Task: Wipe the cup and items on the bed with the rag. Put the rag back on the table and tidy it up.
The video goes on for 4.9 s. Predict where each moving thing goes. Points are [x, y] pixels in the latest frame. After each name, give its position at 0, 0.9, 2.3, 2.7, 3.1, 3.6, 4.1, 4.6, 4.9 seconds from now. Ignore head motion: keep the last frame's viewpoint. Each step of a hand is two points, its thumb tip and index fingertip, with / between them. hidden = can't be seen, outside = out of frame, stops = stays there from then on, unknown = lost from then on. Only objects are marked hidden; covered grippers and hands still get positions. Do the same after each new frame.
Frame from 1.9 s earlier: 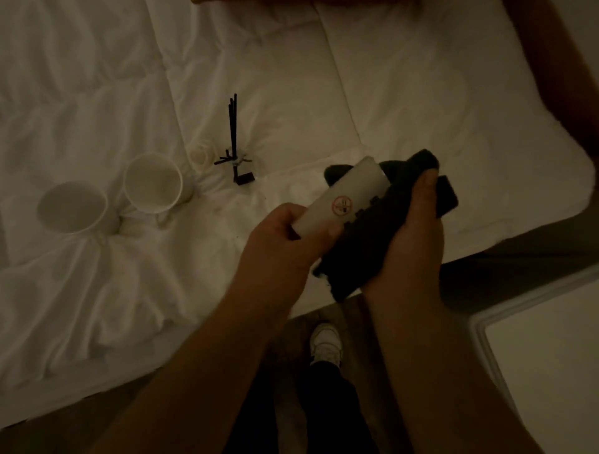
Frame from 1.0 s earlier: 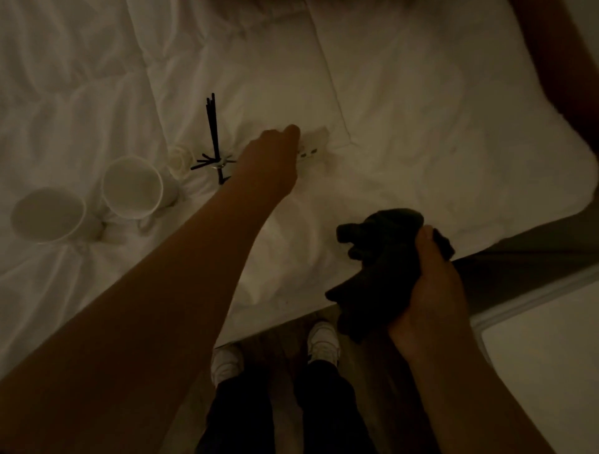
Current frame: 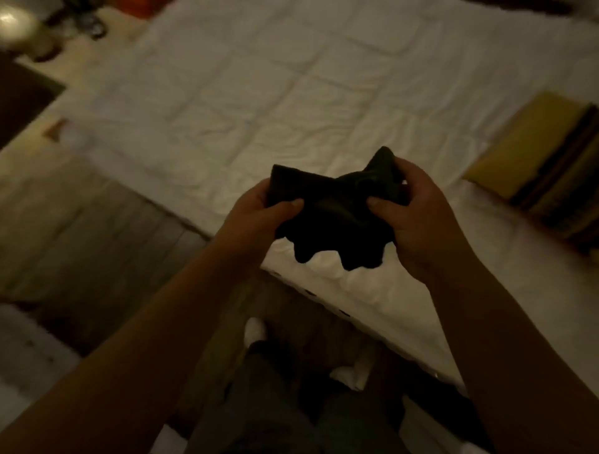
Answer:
dark green rag: [335, 213] outside outside outside outside outside outside outside outside
left hand: [300, 206]/[304, 191] outside outside outside outside outside outside outside outside
right hand: [366, 200]/[380, 157] outside outside outside outside outside outside outside outside

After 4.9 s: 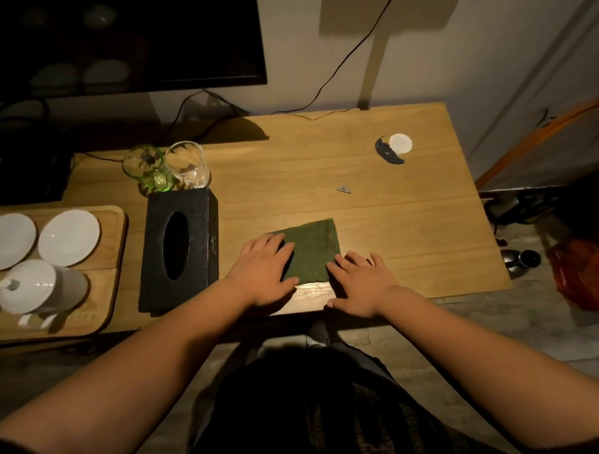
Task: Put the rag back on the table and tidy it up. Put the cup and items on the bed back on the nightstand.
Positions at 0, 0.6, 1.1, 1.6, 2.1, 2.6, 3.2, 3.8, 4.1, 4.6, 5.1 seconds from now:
dark green rag: [307, 251] [308, 274] [308, 274] hidden hidden hidden hidden hidden hidden hidden hidden
left hand: [298, 278]/[292, 240] [351, 224]/[353, 159] outside/[540, 393] unknown
right hand: [325, 300]/[328, 256] [355, 250]/[394, 200] outside unknown

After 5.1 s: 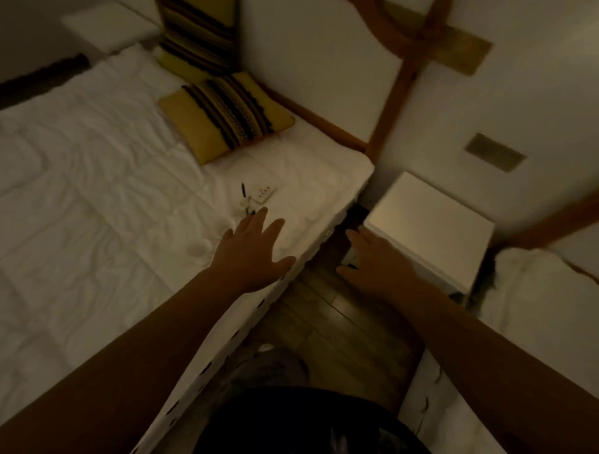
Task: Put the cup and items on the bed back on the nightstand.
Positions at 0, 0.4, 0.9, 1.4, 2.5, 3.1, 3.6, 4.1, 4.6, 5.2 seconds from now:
white cup: [198, 251] [198, 251] [198, 251] [198, 251] [204, 247] [249, 226] [333, 197] [395, 185] [415, 183] [417, 181]
white cup: [224, 228] [224, 228] [224, 228] [224, 228] [227, 227] [275, 220] [358, 202] [420, 195] [435, 195] [436, 193]
left hand: [294, 256]/[280, 214] [226, 220]/[200, 195] [209, 224]/[169, 216] [218, 239]/[187, 230] [220, 252]/[204, 235] [263, 236]/[255, 214] [341, 208]/[340, 188] [400, 196]/[404, 178] [415, 194]/[425, 178] [418, 189]/[425, 172]
right hand: [335, 265]/[349, 225] [273, 215]/[271, 181] [237, 216]/[218, 195] [223, 239]/[209, 221] [228, 241]/[213, 223] [268, 234]/[264, 212] [349, 213]/[351, 193] [407, 202]/[415, 185] [422, 201]/[435, 186] [422, 197]/[434, 183]

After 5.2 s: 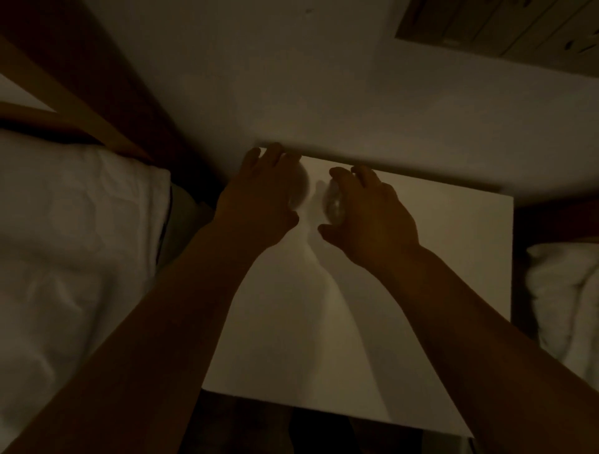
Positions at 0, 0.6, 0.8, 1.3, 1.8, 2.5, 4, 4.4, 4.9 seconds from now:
white no-smoking sign: outside outside outside outside outside outside [49, 367] [221, 314] [412, 275]
reed diffuser with white rose: outside outside outside outside outside outside outside [114, 370] [359, 283]
left hand: [297, 210]/[295, 143] [297, 229]/[285, 140] [279, 237]/[249, 151] [45, 325]/outside outside outside outside [141, 369]/[125, 334] [369, 291]/[365, 265]
right hand: [317, 228]/[334, 167] [306, 220]/[343, 144] [298, 222]/[328, 149] [83, 315]/[61, 244] outside outside [28, 388]/[42, 373] [220, 330]/[222, 315] [422, 285]/[424, 274]

